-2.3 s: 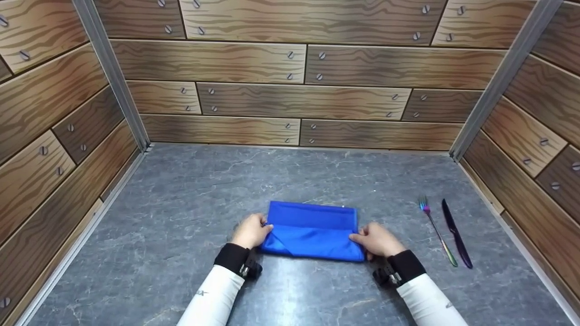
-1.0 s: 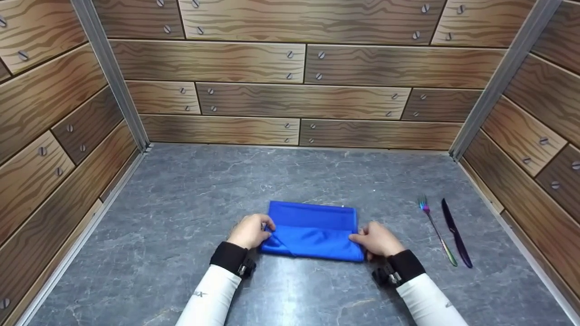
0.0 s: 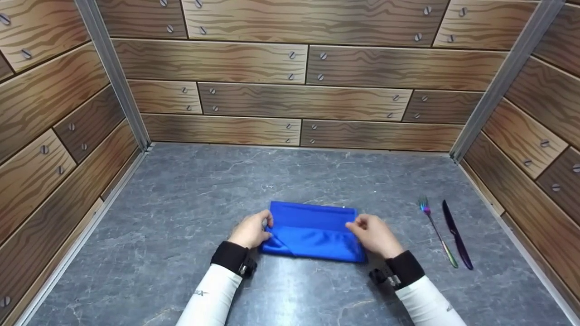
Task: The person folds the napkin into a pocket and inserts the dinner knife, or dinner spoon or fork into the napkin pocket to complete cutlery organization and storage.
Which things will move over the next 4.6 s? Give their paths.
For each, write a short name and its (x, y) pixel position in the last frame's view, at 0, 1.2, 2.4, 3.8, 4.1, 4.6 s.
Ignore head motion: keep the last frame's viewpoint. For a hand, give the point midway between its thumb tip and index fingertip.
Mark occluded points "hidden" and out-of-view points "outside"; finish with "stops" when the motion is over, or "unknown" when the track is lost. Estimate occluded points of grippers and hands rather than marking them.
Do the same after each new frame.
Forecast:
right hand: (357, 231) (348, 239) (335, 211) (332, 220) (334, 221) (337, 229)

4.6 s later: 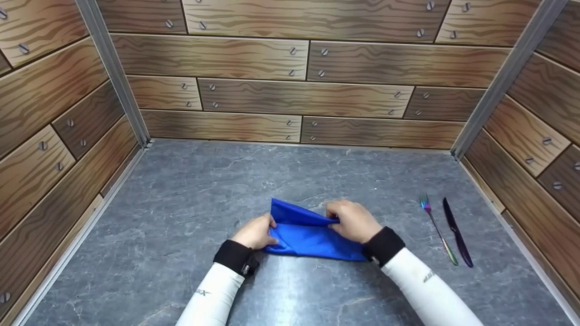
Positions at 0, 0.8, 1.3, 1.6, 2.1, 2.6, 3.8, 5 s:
blue cloth napkin: (314, 234) (312, 244) (312, 243) (312, 243) (315, 246) (317, 247) (319, 227) (318, 228)
left hand: (285, 237) (281, 225) (281, 234) (283, 231) (296, 246) (295, 252) (292, 236) (292, 238)
right hand: (338, 227) (343, 247) (344, 248) (343, 249) (354, 251) (357, 260) (364, 242) (364, 239)

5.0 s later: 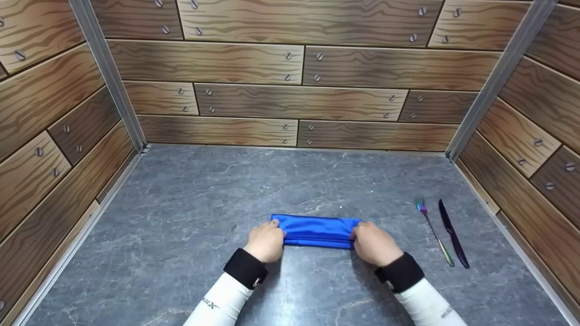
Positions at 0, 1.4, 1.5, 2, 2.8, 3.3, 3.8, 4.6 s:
left hand: (290, 242) (291, 234) (291, 231) (291, 214) (295, 234) (291, 223) (291, 223) (289, 227)
right hand: (361, 242) (297, 230) (295, 232) (300, 227) (302, 221) (300, 232) (302, 236) (298, 230)

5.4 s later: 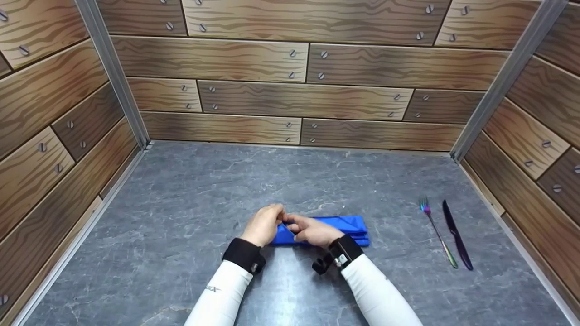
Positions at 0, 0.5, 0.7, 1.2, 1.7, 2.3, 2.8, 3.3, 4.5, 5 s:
left hand: (291, 222) (291, 224) (290, 224) (290, 227) (292, 226) (297, 237) (299, 235) (300, 238) (294, 240) (293, 231)
right hand: (298, 232) (298, 231) (298, 229) (307, 229) (318, 246) (332, 228) (360, 241) (363, 239) (363, 245) (364, 232)

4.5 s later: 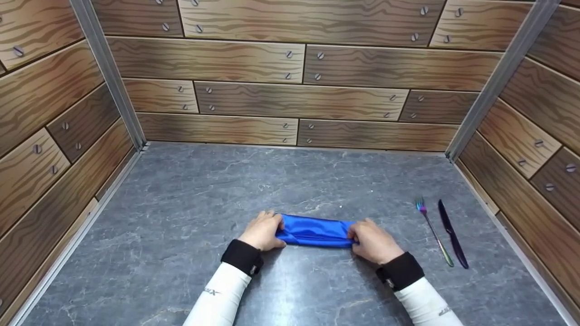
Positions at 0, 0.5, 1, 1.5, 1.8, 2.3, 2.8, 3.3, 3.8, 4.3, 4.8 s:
left hand: (292, 240) (291, 231) (293, 213) (288, 220) (293, 219) (298, 240) (297, 233) (295, 234) (305, 250) (320, 260) (320, 260)
right hand: (360, 244) (361, 231) (366, 221) (368, 219) (366, 213) (356, 223) (363, 217) (352, 229) (344, 217) (330, 213) (356, 202)

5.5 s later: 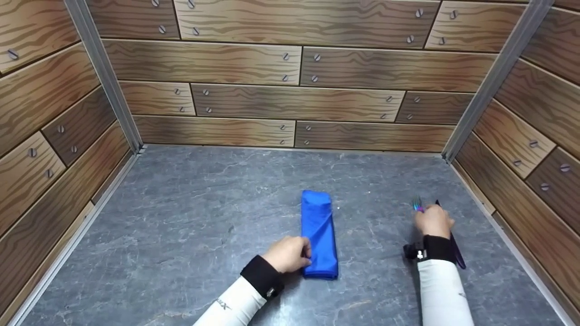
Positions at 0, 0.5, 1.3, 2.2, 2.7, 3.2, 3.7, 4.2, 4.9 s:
iridescent metal fork: (430, 230) (430, 231) (419, 229) (403, 209) (359, 207) (325, 221) (321, 223) (322, 221) (319, 194)
left hand: (317, 262) (317, 262) (317, 262) (317, 261) (325, 242) (331, 239) (331, 244) (331, 244) (316, 274)
right hand: (425, 214) (429, 230) (425, 233) (406, 212) (363, 205) (331, 218) (334, 204) (333, 188) (339, 164)

